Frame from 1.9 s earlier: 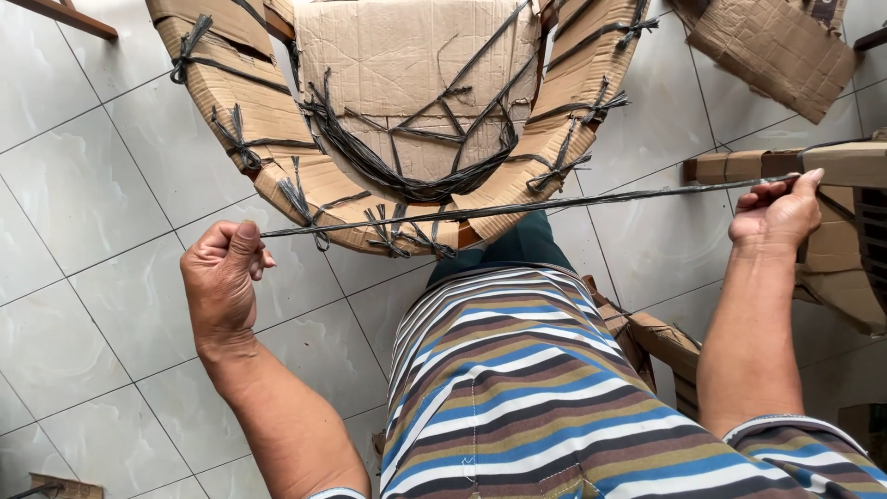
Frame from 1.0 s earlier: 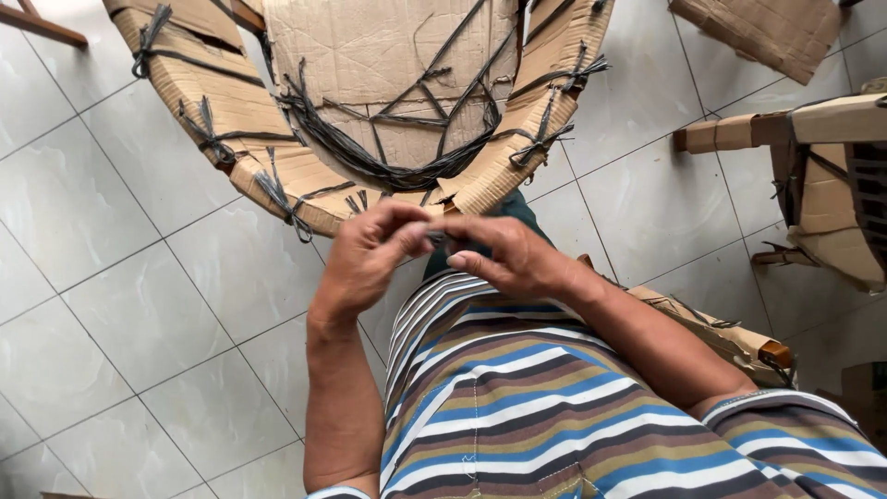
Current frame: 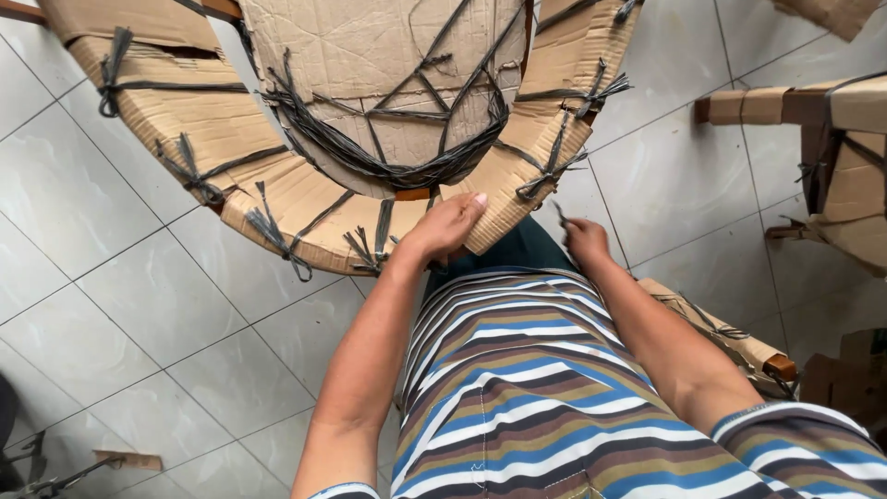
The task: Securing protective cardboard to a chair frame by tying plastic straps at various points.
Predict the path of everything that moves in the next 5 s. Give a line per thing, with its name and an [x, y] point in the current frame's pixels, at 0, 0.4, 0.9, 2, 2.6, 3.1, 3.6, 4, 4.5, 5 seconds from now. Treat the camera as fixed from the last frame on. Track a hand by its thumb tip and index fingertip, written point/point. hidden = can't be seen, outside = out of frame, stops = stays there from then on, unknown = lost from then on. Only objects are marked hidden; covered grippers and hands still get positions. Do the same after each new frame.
black plastic strap: [560, 215] [526, 189] [490, 162] [530, 226] [522, 219] [514, 221] [517, 215] [510, 213] [501, 206] [496, 206]
left hand: [484, 198]/[481, 196] [484, 179]/[474, 184] [481, 169]/[474, 181] [478, 171]/[482, 175] [524, 229]/[533, 221] [515, 221]/[492, 233] [510, 207]/[495, 220] [507, 207]/[493, 217] [506, 202]/[491, 220] [494, 186]/[487, 209]
right hand: [566, 225]/[562, 221] [521, 201]/[518, 197] [528, 199]/[526, 202] [565, 258]/[557, 267] [523, 227]/[522, 235] [540, 223]/[536, 228] [557, 236]/[562, 216] [554, 219]/[558, 193] [502, 223]/[507, 185] [490, 225]/[498, 195]

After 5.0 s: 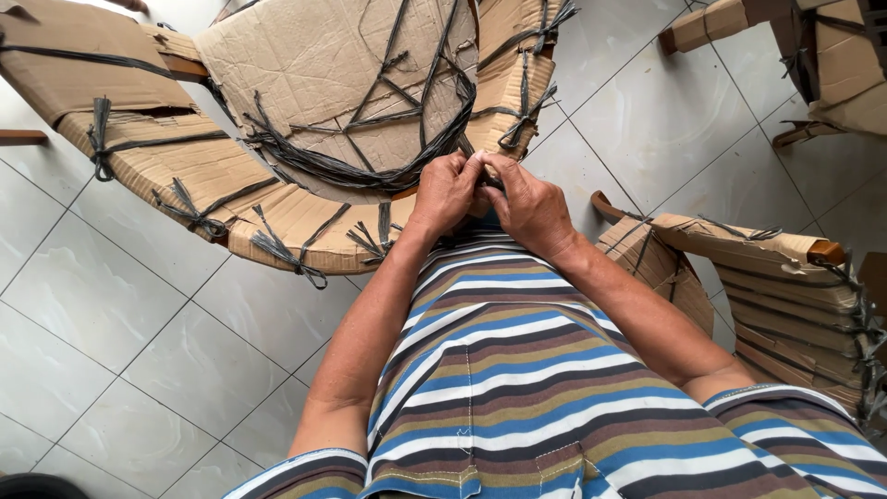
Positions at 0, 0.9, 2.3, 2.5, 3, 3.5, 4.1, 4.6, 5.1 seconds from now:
black plastic strap: [485, 169] [480, 188] [524, 179] [507, 158] [489, 159] [486, 159] [486, 165] [493, 172] [493, 174]
left hand: [478, 153]/[479, 179] [474, 158]/[472, 137] [513, 187]/[513, 170] [507, 173]/[508, 169] [494, 162]/[494, 164] [485, 172]/[476, 140] [483, 177]/[479, 147] [492, 182]/[488, 174] [490, 181]/[484, 183]
right hand: [483, 186]/[481, 153] [488, 188]/[486, 188] [544, 180]/[540, 192] [540, 141]/[520, 127] [501, 168]/[494, 165] [493, 167]/[497, 165] [494, 171]/[494, 168] stops

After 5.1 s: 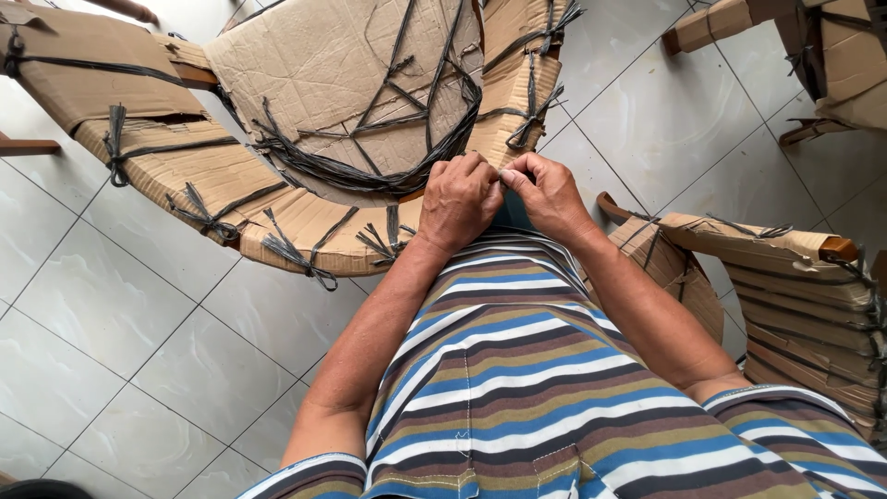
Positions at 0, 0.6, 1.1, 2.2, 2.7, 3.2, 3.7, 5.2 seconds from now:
left hand: [496, 181]/[490, 183] [501, 185]/[487, 185] [499, 182]/[488, 182] [495, 182]/[486, 185] [477, 186]/[469, 188] [466, 185]/[459, 185] [320, 211]/[314, 216] [311, 213]/[313, 226]
right hand: [501, 170]/[500, 174] [503, 168]/[504, 174] [501, 168]/[501, 175] [506, 165]/[509, 172] [520, 166]/[525, 178] [522, 171]/[527, 183] [582, 90]/[579, 79] [499, 90]/[496, 93]

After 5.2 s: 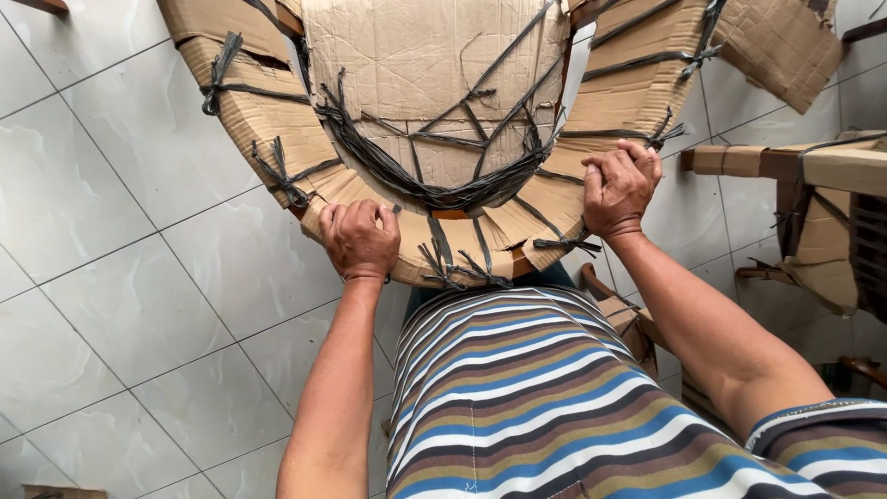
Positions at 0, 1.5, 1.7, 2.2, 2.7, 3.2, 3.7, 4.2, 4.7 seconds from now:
black plastic strap: hidden hidden hidden [422, 162] [516, 132] [563, 207] [519, 227] [567, 229] [528, 231]
left hand: [380, 207]/[377, 220] [376, 205]/[372, 215] [367, 205]/[368, 214] [376, 204]/[371, 216] [379, 203]/[374, 216] [485, 198]/[480, 217] [494, 185]/[514, 198] [565, 244]/[559, 263] [517, 207]/[535, 215]
right hand: [590, 165]/[584, 166] [457, 195]/[454, 192] [458, 203]/[446, 198] [455, 176]/[450, 168] [543, 139]/[532, 119] [583, 233]/[565, 204] [588, 249]/[572, 235] [584, 185]/[558, 187] [543, 245]/[537, 257]

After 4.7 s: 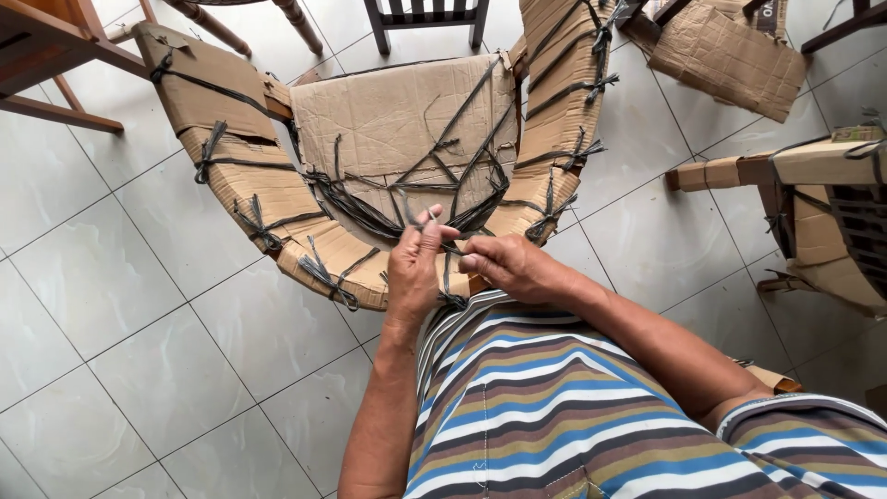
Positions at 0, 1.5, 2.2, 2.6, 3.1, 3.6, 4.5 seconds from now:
black plastic strap: [450, 244] [519, 259] [532, 265] [536, 267] [457, 304] [257, 396] [122, 347]
left hand: [433, 223]/[457, 230] [330, 257]/[355, 254] [362, 277]/[374, 277] [372, 291]/[375, 290] [432, 295]/[433, 302] [213, 407]/[234, 405] [122, 383]/[132, 387]
right hand: [465, 254]/[465, 267] [673, 246]/[679, 264] [677, 233]/[682, 252] [684, 231]/[684, 235] [483, 281]/[465, 244] [285, 383]/[289, 383] [117, 309]/[128, 314]

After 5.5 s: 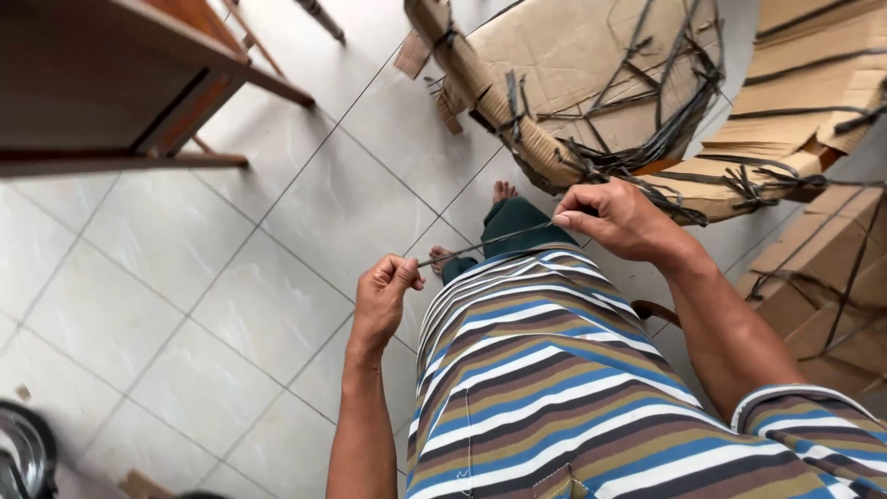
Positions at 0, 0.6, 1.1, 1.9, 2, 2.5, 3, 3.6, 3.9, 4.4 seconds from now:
black plastic strap: [492, 240] [699, 155] [524, 91] [516, 99] [530, 88] [528, 74] [536, 48] [496, 58] [483, 57] [475, 53]
left hand: [415, 257]/[420, 277] [443, 171]/[450, 182] [450, 145]/[459, 141] [444, 154]/[444, 171] [440, 142]/[438, 163] [409, 107]/[412, 122] [439, 55]/[444, 72] [489, 66]/[483, 51] [494, 60]/[496, 65] [494, 50]/[493, 50]
right hand: [559, 216]/[561, 222] [695, 7]/[692, 12] [535, 91]/[532, 97] [532, 82]/[536, 91] [553, 74]/[555, 90] [584, 65]/[577, 83] [558, 32]/[552, 54] [523, 29]/[521, 50] [495, 39]/[499, 49] [492, 29]/[486, 38]

